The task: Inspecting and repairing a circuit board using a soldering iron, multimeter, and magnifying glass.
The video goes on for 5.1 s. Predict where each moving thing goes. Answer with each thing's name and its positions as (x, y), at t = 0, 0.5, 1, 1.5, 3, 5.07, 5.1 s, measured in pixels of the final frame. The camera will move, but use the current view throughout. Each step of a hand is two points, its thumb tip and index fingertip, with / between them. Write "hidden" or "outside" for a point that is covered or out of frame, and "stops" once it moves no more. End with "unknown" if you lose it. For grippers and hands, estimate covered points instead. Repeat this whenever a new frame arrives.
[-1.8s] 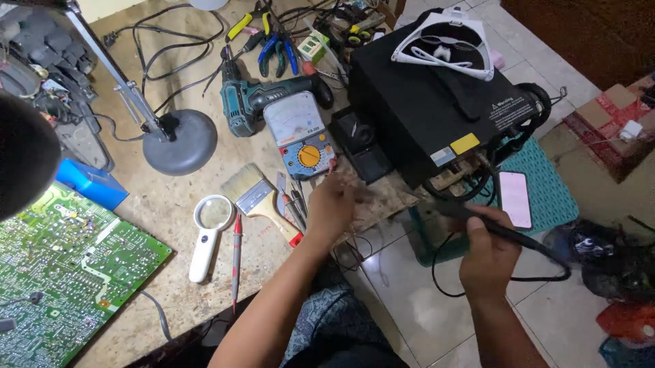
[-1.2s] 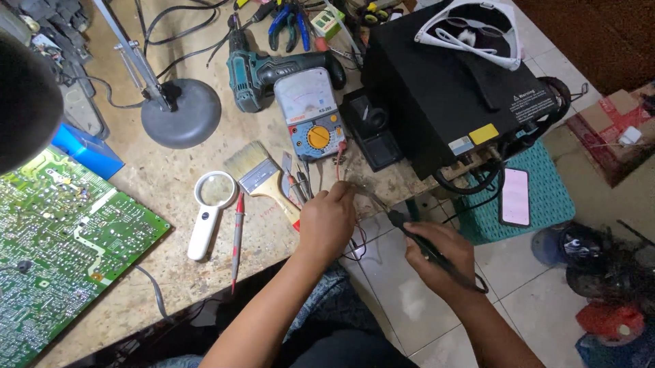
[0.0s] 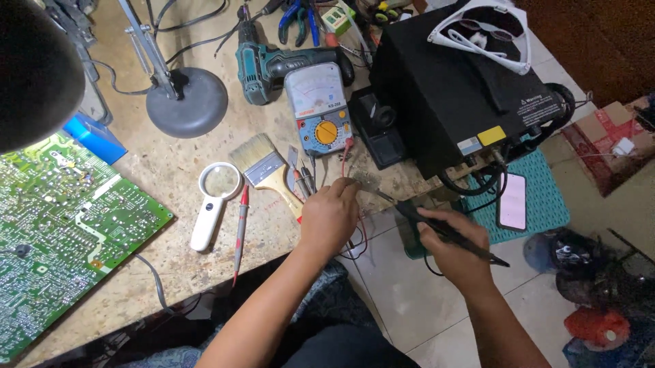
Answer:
black soldering iron: (432, 223) (478, 232) (494, 245) (463, 213) (415, 187) (156, 304) (154, 305)
metal wool tip cleaner: (365, 184) (362, 166) (390, 144) (390, 148) (370, 162) hidden hidden
left hand: (352, 199)/(358, 188) (348, 190)/(362, 178) (371, 162)/(385, 147) (371, 168)/(377, 154) (180, 338)/(178, 329) outside outside
right hand: (418, 221)/(417, 208) (465, 230)/(468, 216) (481, 241)/(486, 228) (447, 199)/(449, 185) (424, 203)/(425, 177) (152, 314)/(143, 301) (150, 315)/(141, 303)

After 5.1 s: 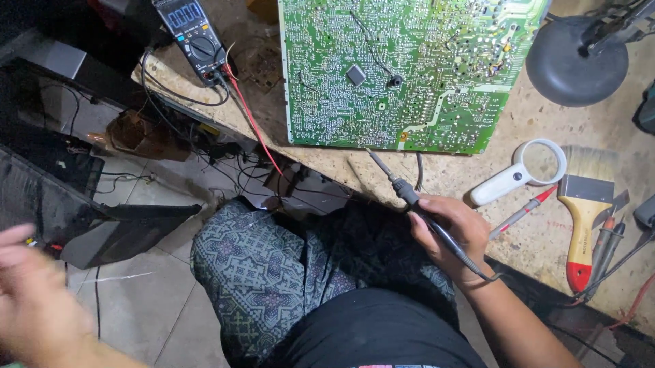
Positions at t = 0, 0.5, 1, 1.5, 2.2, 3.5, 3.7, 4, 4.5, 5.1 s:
black soldering iron: (425, 215) (417, 211) (412, 207) (437, 212) (473, 207) (426, 211) (433, 213) (433, 210) (431, 207) (427, 205)
thin solder wire: (111, 278) (237, 149) (254, 146) (334, 150) (346, 168) (336, 164) (341, 161) (348, 150) (359, 147) (361, 144)
left hand: (10, 249)/(25, 226) (258, 189)/(263, 184) (261, 168)/(256, 147) (321, 161)/(325, 153) (338, 169)/(338, 166) (324, 163)/(325, 167) (324, 161)/(324, 166) (330, 159)/(331, 161) (338, 157)/(340, 155) (342, 155)/(345, 150)
right hand: (411, 216)/(419, 203) (403, 214)/(407, 205) (400, 216)/(404, 205) (424, 217)/(434, 203) (458, 213)/(475, 196) (410, 208)/(420, 197) (417, 210)/(426, 199) (416, 209)/(422, 198) (414, 209)/(417, 197) (412, 212)/(415, 196)

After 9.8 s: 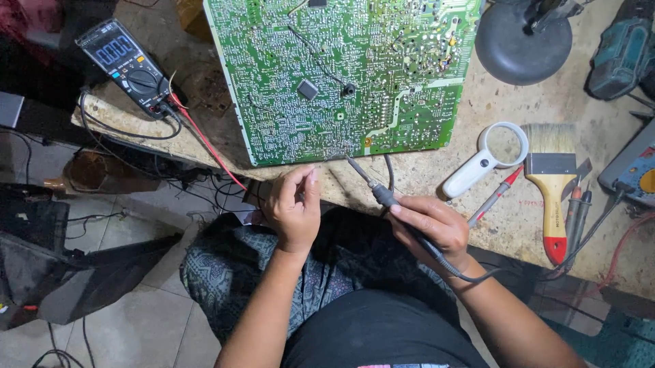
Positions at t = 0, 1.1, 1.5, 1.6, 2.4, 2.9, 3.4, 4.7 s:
black soldering iron: (404, 217) outside outside outside outside outside hidden hidden
white magnifying glass: (485, 159) (485, 159) (485, 159) (485, 159) (485, 159) (485, 159) (485, 165) (504, 121)
thin solder wire: (326, 163) (318, 196) (319, 196) (319, 196) (322, 196) (325, 196) (328, 192) hidden
left hand: (311, 171)/(312, 166) (301, 192)/(298, 189) (303, 193)/(300, 191) (304, 193)/(300, 191) (304, 195)/(302, 190) (305, 195)/(303, 190) (311, 195)/(311, 194) (226, 225)/(227, 223)
right hand: (390, 224)/(389, 212) outside outside outside outside outside (478, 206)/(488, 172) (465, 180)/(516, 167)

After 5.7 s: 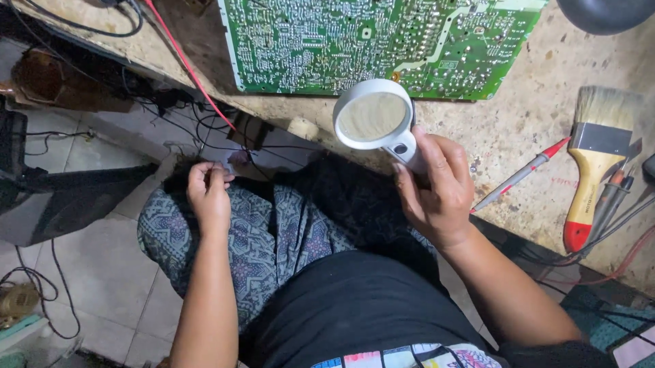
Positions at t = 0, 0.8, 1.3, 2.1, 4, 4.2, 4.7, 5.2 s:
black soldering iron: hidden hidden hidden hidden hidden (506, 198) (451, 175) (445, 170)
white magnifying glass: (389, 133) (387, 140) (382, 141) (381, 140) (351, 143) (349, 145) (353, 137) (354, 134)
left hand: (219, 168)/(220, 166) (227, 161)/(228, 161) (229, 162)/(229, 162) (231, 172)/(237, 172) (347, 175)/(313, 212) (345, 173)/(309, 211) (343, 164)/(309, 200) (346, 159)/(311, 192)
right hand: (398, 162)/(418, 128) (397, 167)/(418, 135) (397, 168)/(419, 137) (402, 166)/(424, 140) outside (517, 223)/(538, 203) (447, 182)/(462, 171) (440, 180)/(459, 167)

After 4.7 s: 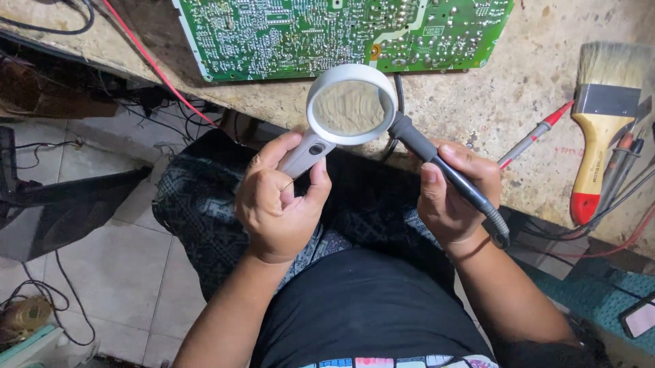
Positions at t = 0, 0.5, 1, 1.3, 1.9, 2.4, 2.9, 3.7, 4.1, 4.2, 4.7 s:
black soldering iron: (435, 162) (429, 156) (428, 156) (425, 156) (433, 156) (491, 141) (509, 131) (529, 124) outside outside outside
white magnifying glass: (330, 129) (331, 123) (330, 124) (329, 124) (331, 124) (335, 123) (345, 120) (365, 118) (387, 123) (405, 134) (509, 141)
left hand: (319, 159)/(284, 201) (322, 154)/(286, 193) (323, 155)/(286, 192) (322, 155)/(285, 194) (324, 157)/(286, 194) (328, 155)/(291, 193) (334, 152)/(297, 191) (349, 150)/(315, 191) (371, 155)/(334, 197) (387, 163)/(350, 201) (466, 169)/(453, 182)
right hand: (431, 169)/(446, 157) (425, 167)/(444, 151) (424, 166)/(445, 151) (420, 165)/(438, 148) (431, 166)/(453, 148) (498, 162)/(519, 150) (514, 157)/(536, 145) (531, 156)/(555, 145) outside outside outside

